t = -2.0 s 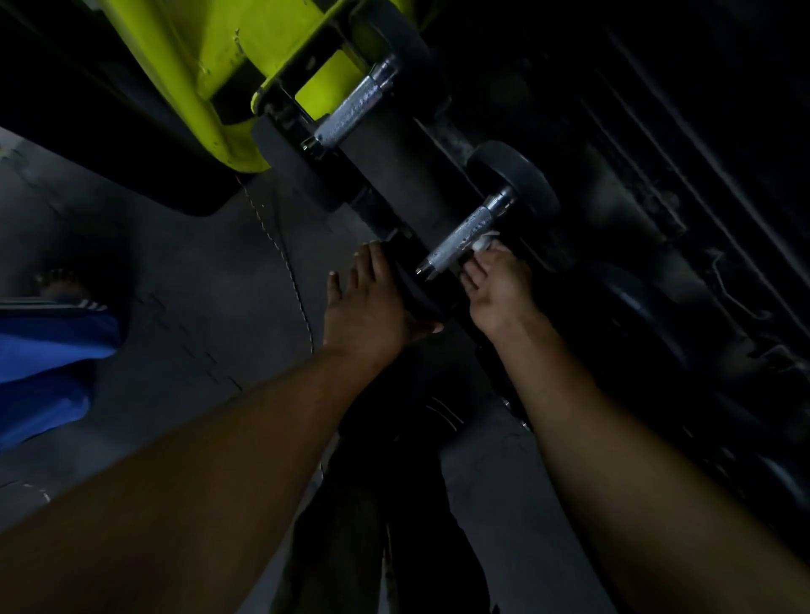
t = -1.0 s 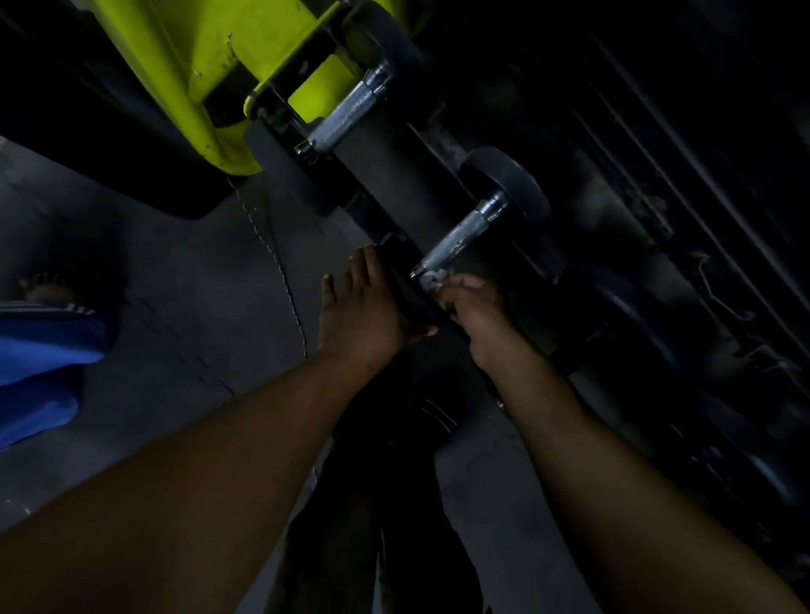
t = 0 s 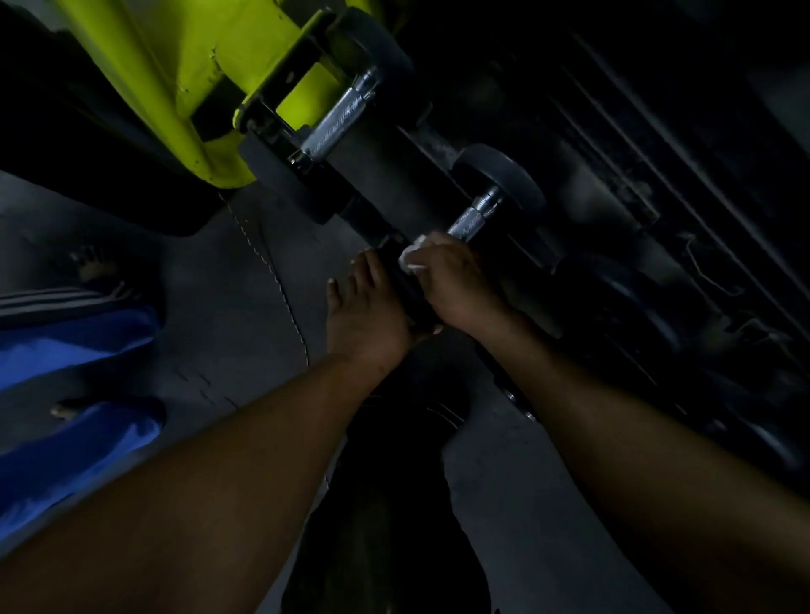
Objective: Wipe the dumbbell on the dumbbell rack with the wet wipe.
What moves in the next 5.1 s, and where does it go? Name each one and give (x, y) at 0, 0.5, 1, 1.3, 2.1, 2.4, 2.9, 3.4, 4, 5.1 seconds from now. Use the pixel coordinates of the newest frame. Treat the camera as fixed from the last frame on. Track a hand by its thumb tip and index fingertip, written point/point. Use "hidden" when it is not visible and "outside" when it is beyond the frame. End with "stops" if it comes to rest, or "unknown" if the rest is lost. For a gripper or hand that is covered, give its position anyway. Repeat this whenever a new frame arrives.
crumpled white wet wipe: (413, 254) (461, 201) (494, 219) (516, 246) (584, 331) (566, 351) (570, 343) (588, 334) (604, 340) (567, 361)
left hand: (445, 326)/(369, 248) (440, 327)/(368, 249) (439, 327)/(376, 249) (438, 328)/(378, 248) (542, 378)/(467, 333) (614, 431)/(521, 342) (590, 445)/(509, 338) (587, 446)/(505, 338) (592, 443)/(507, 334) (598, 449)/(511, 336)
right hand: (414, 266)/(397, 262) (470, 232)/(466, 215) (478, 227)/(472, 219) (440, 285)/(429, 287) (592, 341)/(591, 323) (566, 371)/(558, 366) (583, 361)/(564, 348) (611, 351)/(586, 311) (591, 369)/(583, 346) (575, 369)/(568, 369)

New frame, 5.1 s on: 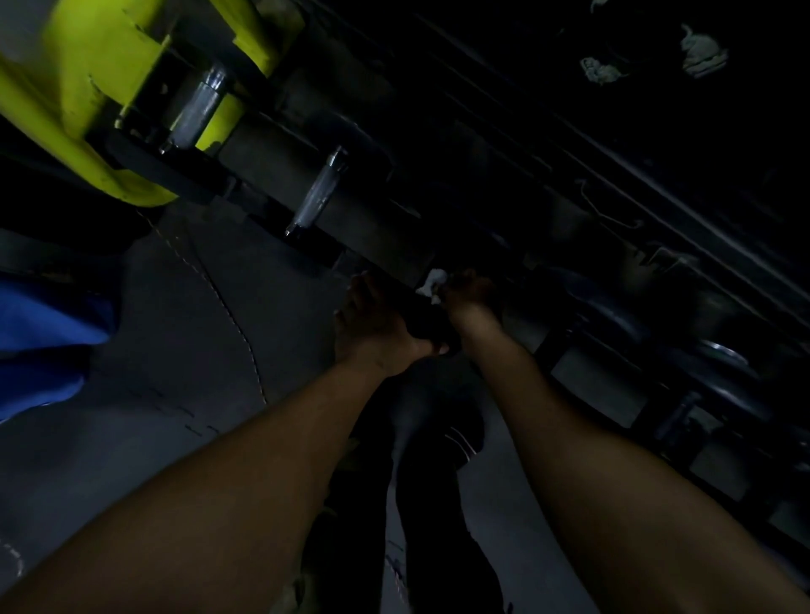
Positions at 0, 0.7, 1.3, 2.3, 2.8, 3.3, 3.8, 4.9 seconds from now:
crumpled white wet wipe: (433, 284) (418, 279) (407, 285) (570, 357) (536, 364) (579, 346) (562, 339) (576, 334)
left hand: (454, 347)/(376, 268) (455, 347)/(388, 276) (453, 350)/(387, 272) (535, 404)/(463, 327) (577, 416)/(501, 350) (578, 422)/(504, 352) (546, 415)/(507, 352) (537, 413)/(503, 352)
right hand: (440, 289)/(436, 291) (425, 303)/(417, 292) (409, 303)/(405, 293) (568, 366)/(565, 355) (551, 375)/(539, 371) (584, 360)/(561, 349) (571, 365)/(558, 339) (580, 363)/(567, 334)

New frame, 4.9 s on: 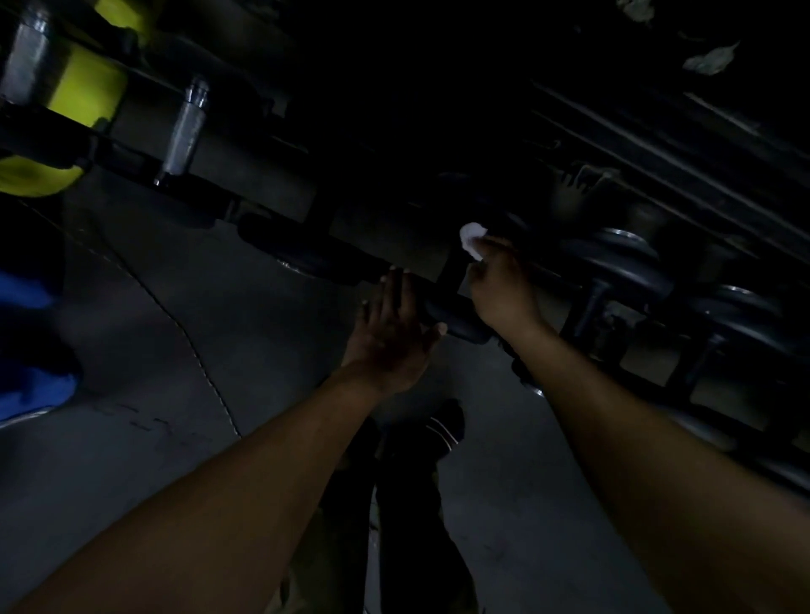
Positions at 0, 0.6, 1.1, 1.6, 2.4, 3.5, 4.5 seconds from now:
crumpled white wet wipe: (472, 238) (464, 283) (484, 255) (457, 279) hidden (473, 266) (470, 296)
right hand: (479, 264)/(467, 241) (470, 293)/(460, 289) (483, 274)/(479, 247) (464, 286)/(461, 304) (450, 291)/(436, 277) (478, 284)/(466, 261) (465, 294)/(471, 309)

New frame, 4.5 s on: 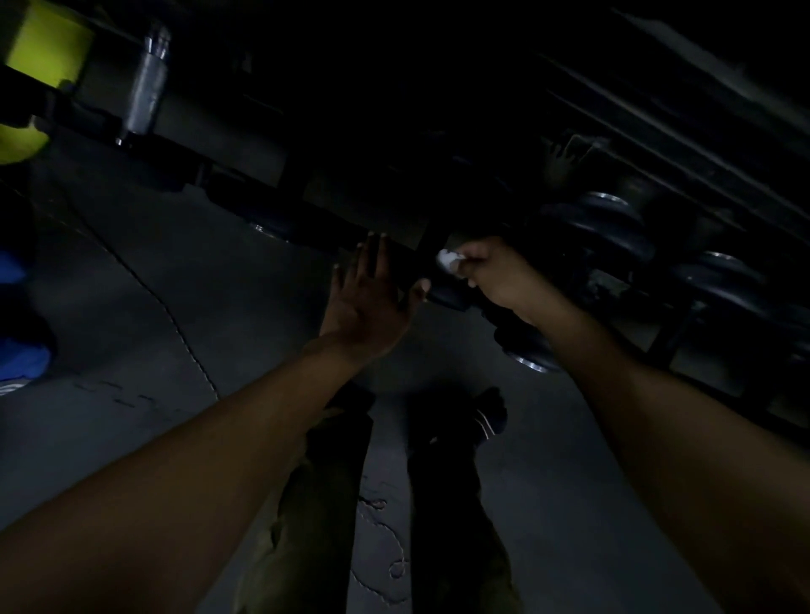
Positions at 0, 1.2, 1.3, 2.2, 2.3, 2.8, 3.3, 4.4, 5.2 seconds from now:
crumpled white wet wipe: (451, 261) (565, 281) (559, 303) (588, 280) (574, 302) (571, 307) (577, 295) (552, 282) (557, 310)
left hand: (422, 280)/(378, 234) (589, 345)/(503, 290) (590, 349)/(509, 288) (584, 349)/(506, 290) stops
right hand: (445, 259)/(451, 275) (584, 314)/(559, 298) (563, 342)/(563, 335) (583, 282)/(572, 269) (570, 301)/(562, 301) (566, 309)/(561, 302) (576, 305)/(567, 283) (570, 292)/(556, 272) (575, 313)/(544, 316)

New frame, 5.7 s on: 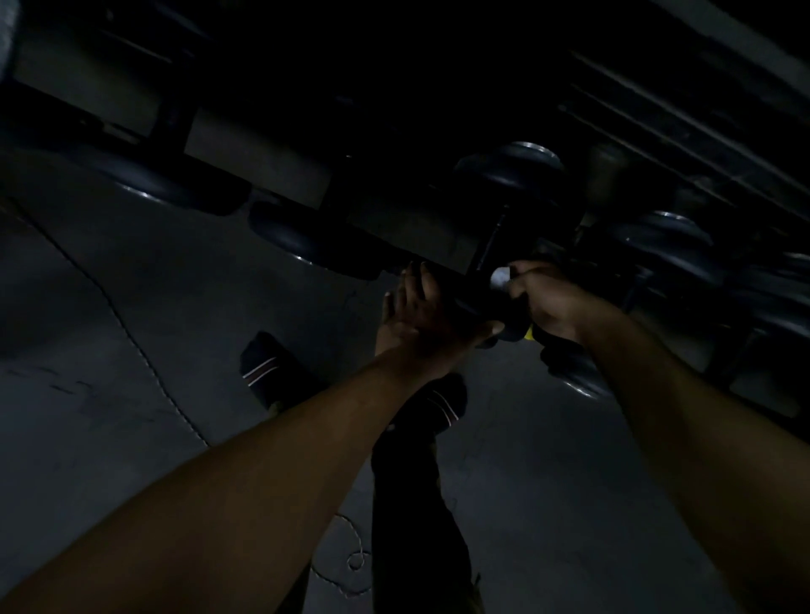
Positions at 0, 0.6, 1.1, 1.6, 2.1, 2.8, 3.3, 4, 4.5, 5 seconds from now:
crumpled white wet wipe: (501, 277) (518, 237) (493, 289) (602, 334) (662, 353) (639, 345) (637, 301) (649, 286) (638, 291) (632, 317)
left hand: (499, 323)/(421, 260) (504, 325)/(459, 292) (502, 321)/(424, 267) (531, 350)/(449, 297) (587, 417)/(514, 346) (666, 388)/(572, 329) (658, 388)/(573, 328) stops
right hand: (513, 303)/(503, 290) (517, 251)/(508, 247) (500, 293)/(496, 294) (596, 331)/(597, 336) (656, 350)/(659, 351) (633, 351)/(624, 359) (631, 321)/(609, 313) (640, 315)/(641, 278) (643, 308)/(629, 284) (633, 345)/(613, 332)

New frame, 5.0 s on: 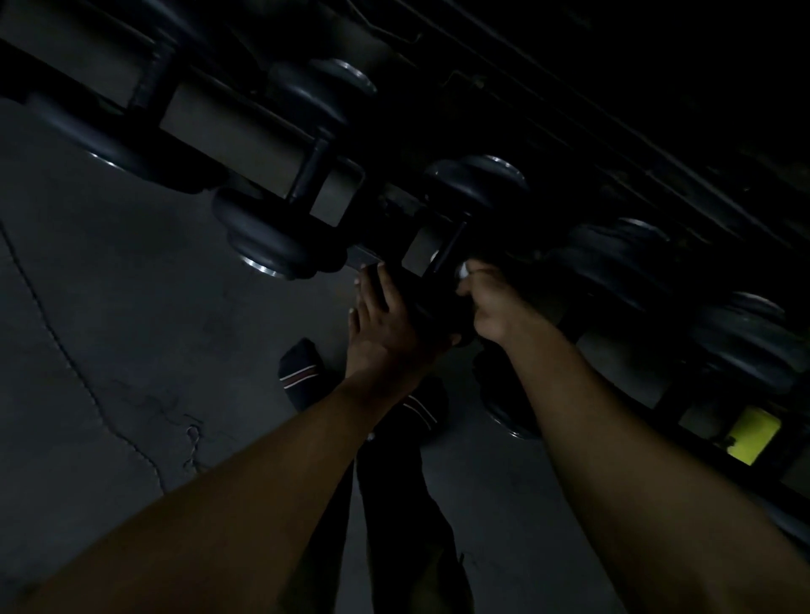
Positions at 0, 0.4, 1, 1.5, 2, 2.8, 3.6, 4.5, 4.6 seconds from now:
crumpled white wet wipe: (464, 270) (462, 279) (429, 251) (434, 244) (429, 255) (451, 292) (441, 232) (455, 284) (454, 289)
right hand: (459, 298)/(450, 287) (463, 290)/(451, 289) (450, 295)/(433, 261) (442, 249)/(443, 231) (445, 283)/(441, 247) (455, 298)/(435, 300) (454, 270)/(450, 242) (462, 311)/(446, 280) (459, 309)/(442, 287)

